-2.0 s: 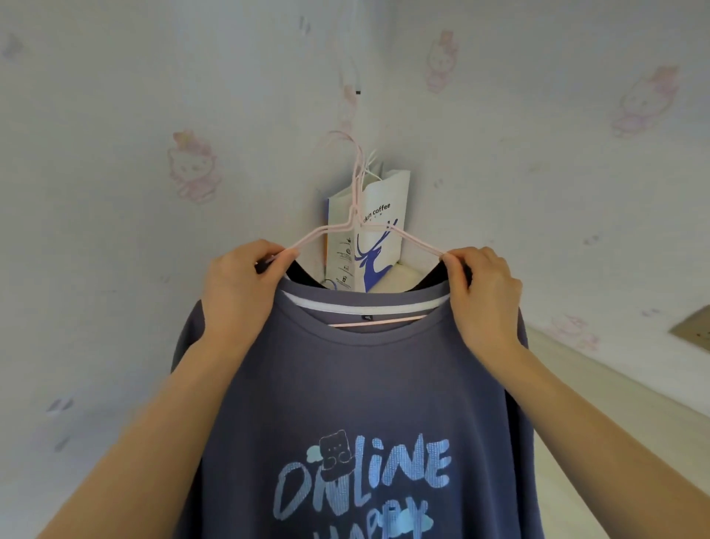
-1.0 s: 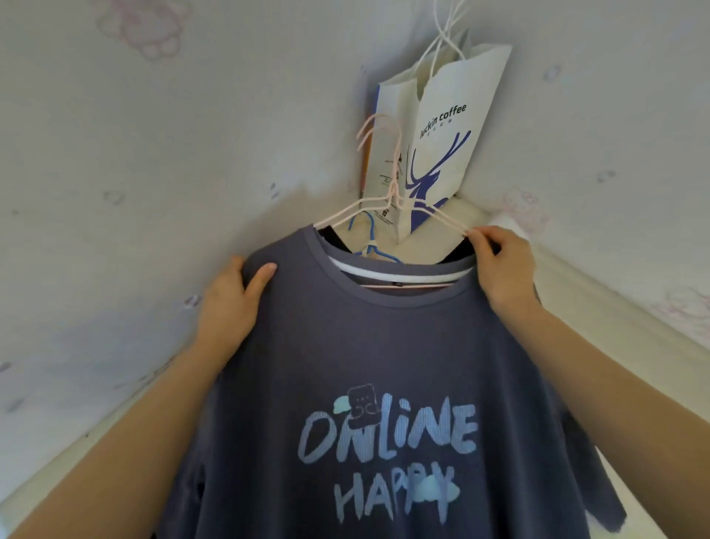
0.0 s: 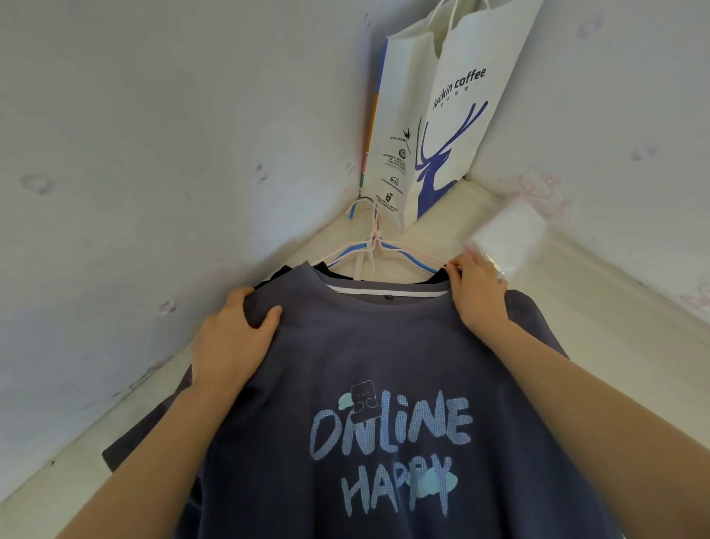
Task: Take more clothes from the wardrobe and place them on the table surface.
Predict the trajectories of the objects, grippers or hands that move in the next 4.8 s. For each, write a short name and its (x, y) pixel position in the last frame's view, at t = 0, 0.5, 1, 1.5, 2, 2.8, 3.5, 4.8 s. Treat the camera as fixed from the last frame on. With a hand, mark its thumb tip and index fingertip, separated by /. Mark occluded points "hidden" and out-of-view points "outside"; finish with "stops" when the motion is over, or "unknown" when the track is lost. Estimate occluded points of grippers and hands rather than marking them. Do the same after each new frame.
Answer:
dark printed T-shirt and black garment on hangers: (383, 428) (381, 444) (371, 488) (371, 488) (371, 488) (371, 488) hidden hidden
left hand: (277, 306)/(251, 290) (293, 320)/(280, 294) (384, 401)/(380, 364) outside unknown
right hand: (453, 265)/(454, 273) (455, 294)/(467, 267) (475, 408)/(484, 368) outside unknown

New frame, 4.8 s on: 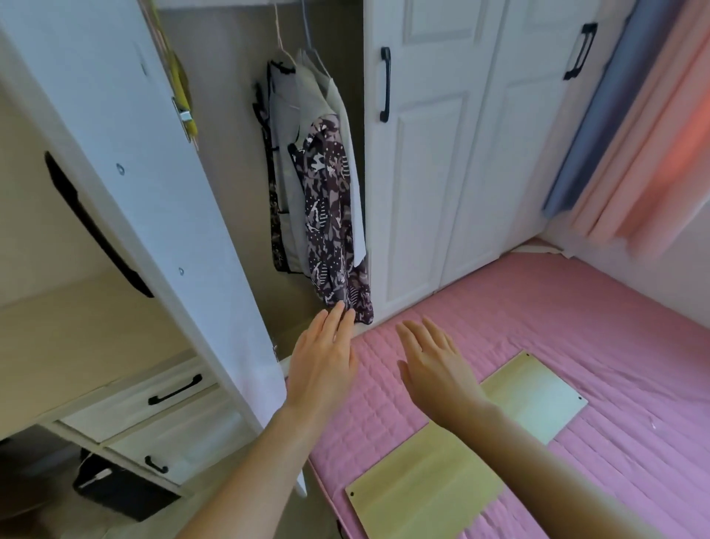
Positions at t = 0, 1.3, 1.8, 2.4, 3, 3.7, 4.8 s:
camouflage jacket on pink hanger: (322, 200) (322, 200) (311, 190) (292, 184) (300, 177) (307, 209) (415, 359)
white shirt on blue hanger: (351, 178) (351, 178) (339, 163) (334, 160) (336, 144) (351, 168) (570, 375)
left hand: (349, 349)/(348, 314) (320, 92)/(315, 76) (299, 93)/(294, 88) (285, 77)/(281, 79) (277, 48)/(278, 52) (286, 80)/(296, 92) (406, 170)/(409, 154)
right hand: (403, 366)/(404, 329) (335, 115)/(332, 89) (328, 100)/(327, 76) (320, 79)/(321, 70) (322, 49)/(318, 44) (339, 70)/(332, 78) (474, 168)/(443, 173)

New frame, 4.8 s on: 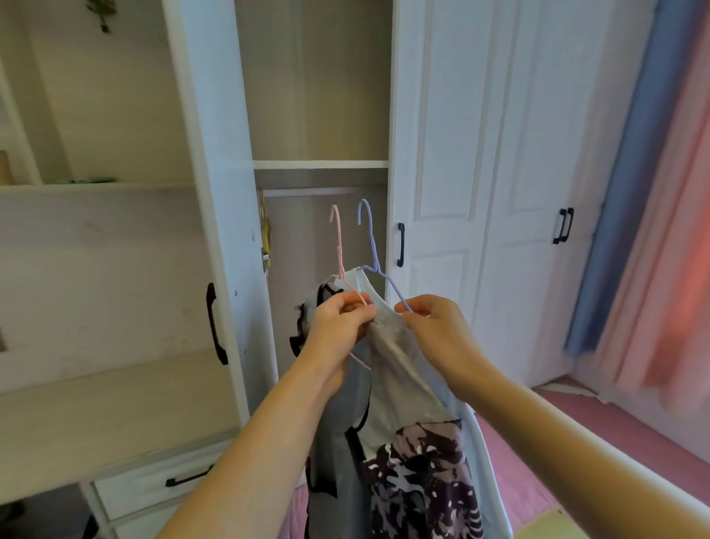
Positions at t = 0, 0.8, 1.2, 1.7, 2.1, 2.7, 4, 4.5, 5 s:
camouflage jacket on pink hanger: (394, 450) outside hidden hidden hidden hidden outside outside outside
white shirt on blue hanger: (475, 450) outside hidden hidden hidden hidden outside outside outside
left hand: (374, 307)/(376, 299) outside outside outside unknown
right hand: (408, 310)/(393, 311) outside outside unknown

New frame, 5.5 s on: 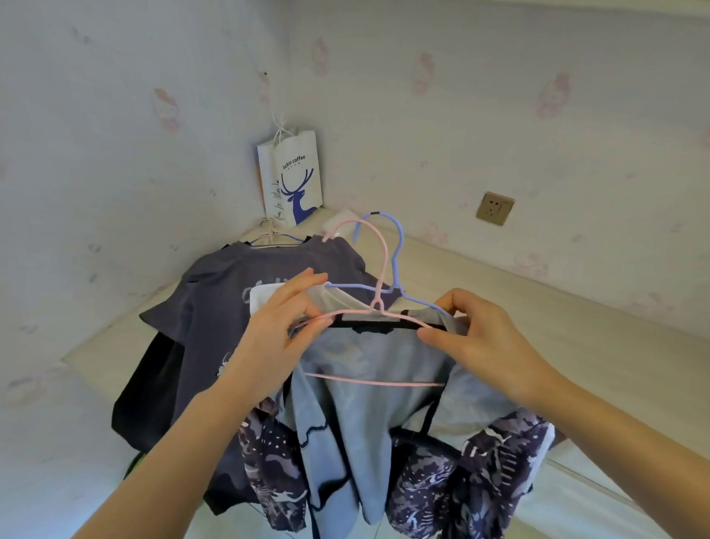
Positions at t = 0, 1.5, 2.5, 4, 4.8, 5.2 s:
camouflage jacket on pink hanger: (372, 433) (338, 371) (280, 283) (285, 296) (288, 310) (287, 314)
white shirt on blue hanger: (541, 445) hidden hidden hidden (186, 288) (189, 281)
left hand: (328, 317)/(325, 330) (260, 226)/(244, 234) (218, 175)/(208, 191) (209, 234)/(201, 238) (238, 251)/(231, 247) (238, 256)/(231, 246)
right hand: (419, 329)/(433, 325) (425, 231)/(418, 235) (315, 172)/(319, 181) (303, 208)/(310, 214) (302, 228)/(309, 231) (310, 239)/(313, 230)

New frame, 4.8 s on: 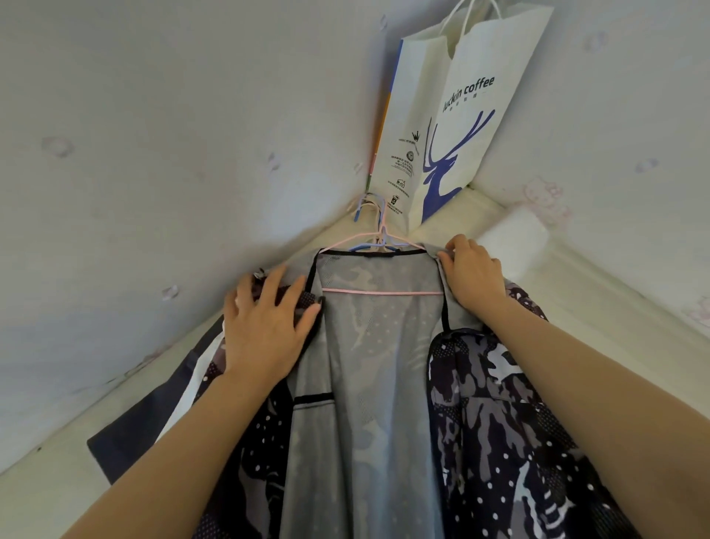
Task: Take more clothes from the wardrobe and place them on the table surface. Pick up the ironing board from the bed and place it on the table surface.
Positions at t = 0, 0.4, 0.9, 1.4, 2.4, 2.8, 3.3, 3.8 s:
camouflage jacket on pink hanger: (383, 411) (381, 423) (367, 491) (367, 491) (367, 491) (367, 491) hidden hidden
white shirt on blue hanger: (194, 383) (200, 371) (180, 416) (180, 416) (180, 416) hidden hidden hidden
left hand: (312, 304)/(296, 280) (309, 308)/(296, 274) (367, 418)/(354, 375) outside unknown
right hand: (443, 250)/(453, 254) (464, 294)/(470, 266) (499, 446)/(505, 394) outside unknown

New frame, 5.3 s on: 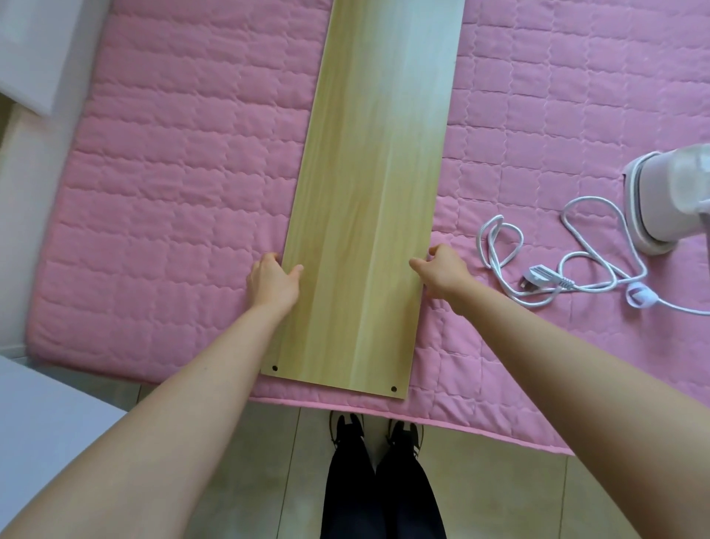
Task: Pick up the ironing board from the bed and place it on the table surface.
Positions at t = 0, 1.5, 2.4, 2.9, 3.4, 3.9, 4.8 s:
wooden board: (372, 172) (373, 264) (363, 315) (369, 320) (407, 326) (424, 357) outside
left hand: (299, 266)/(276, 259) (319, 278)/(302, 270) (314, 316)/(298, 310) (315, 335)/(301, 308) (357, 366)/(348, 330) (412, 416)/(390, 382) outside
right hand: (415, 261)/(419, 265) (439, 282)/(435, 283) (429, 333)/(426, 334) (428, 341)/(426, 335) (443, 298)/(401, 255) (440, 286)/(419, 282) outside

